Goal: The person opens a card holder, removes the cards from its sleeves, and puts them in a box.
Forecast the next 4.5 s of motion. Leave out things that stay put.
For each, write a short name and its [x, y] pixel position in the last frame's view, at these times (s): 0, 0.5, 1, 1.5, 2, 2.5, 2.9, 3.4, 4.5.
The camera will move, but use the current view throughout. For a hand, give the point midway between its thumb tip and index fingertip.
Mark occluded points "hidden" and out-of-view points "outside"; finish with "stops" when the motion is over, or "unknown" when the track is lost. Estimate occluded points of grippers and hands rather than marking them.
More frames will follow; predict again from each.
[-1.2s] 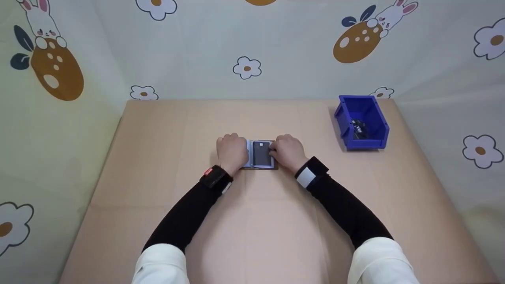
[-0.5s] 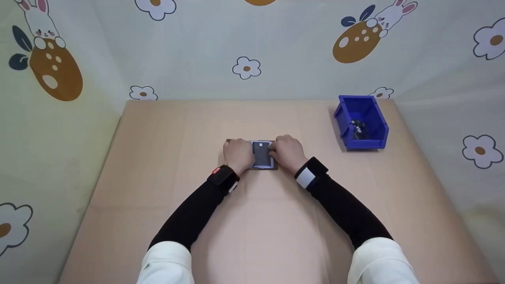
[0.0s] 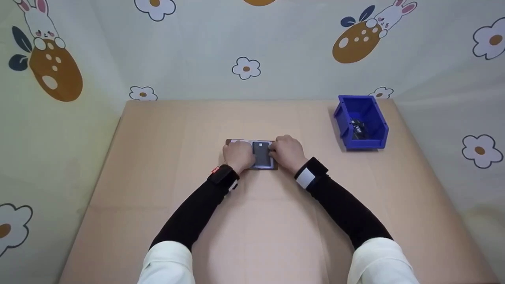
black chip card: [261, 153] [260, 153] [258, 153] [251, 152] [247, 151] [249, 144] [252, 138] [258, 137] [275, 133]
left hand: [246, 158] [248, 159] [245, 159] [236, 157] [232, 156] [233, 151] [236, 146] [241, 145] [239, 150]
right hand: [268, 155] [267, 155] [267, 155] [267, 155] [268, 156] [267, 154] [268, 145] [265, 143] [282, 137]

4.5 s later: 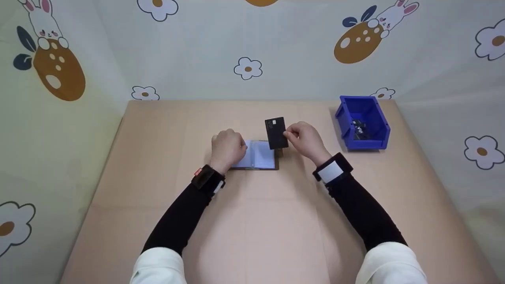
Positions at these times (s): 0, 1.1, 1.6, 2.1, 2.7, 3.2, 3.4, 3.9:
black chip card: [276, 133] [359, 118] [360, 131] stops
left hand: [240, 149] [232, 155] stops
right hand: [283, 137] [368, 118] [377, 118] [342, 117] [290, 138] [270, 151] [269, 153] [268, 156]

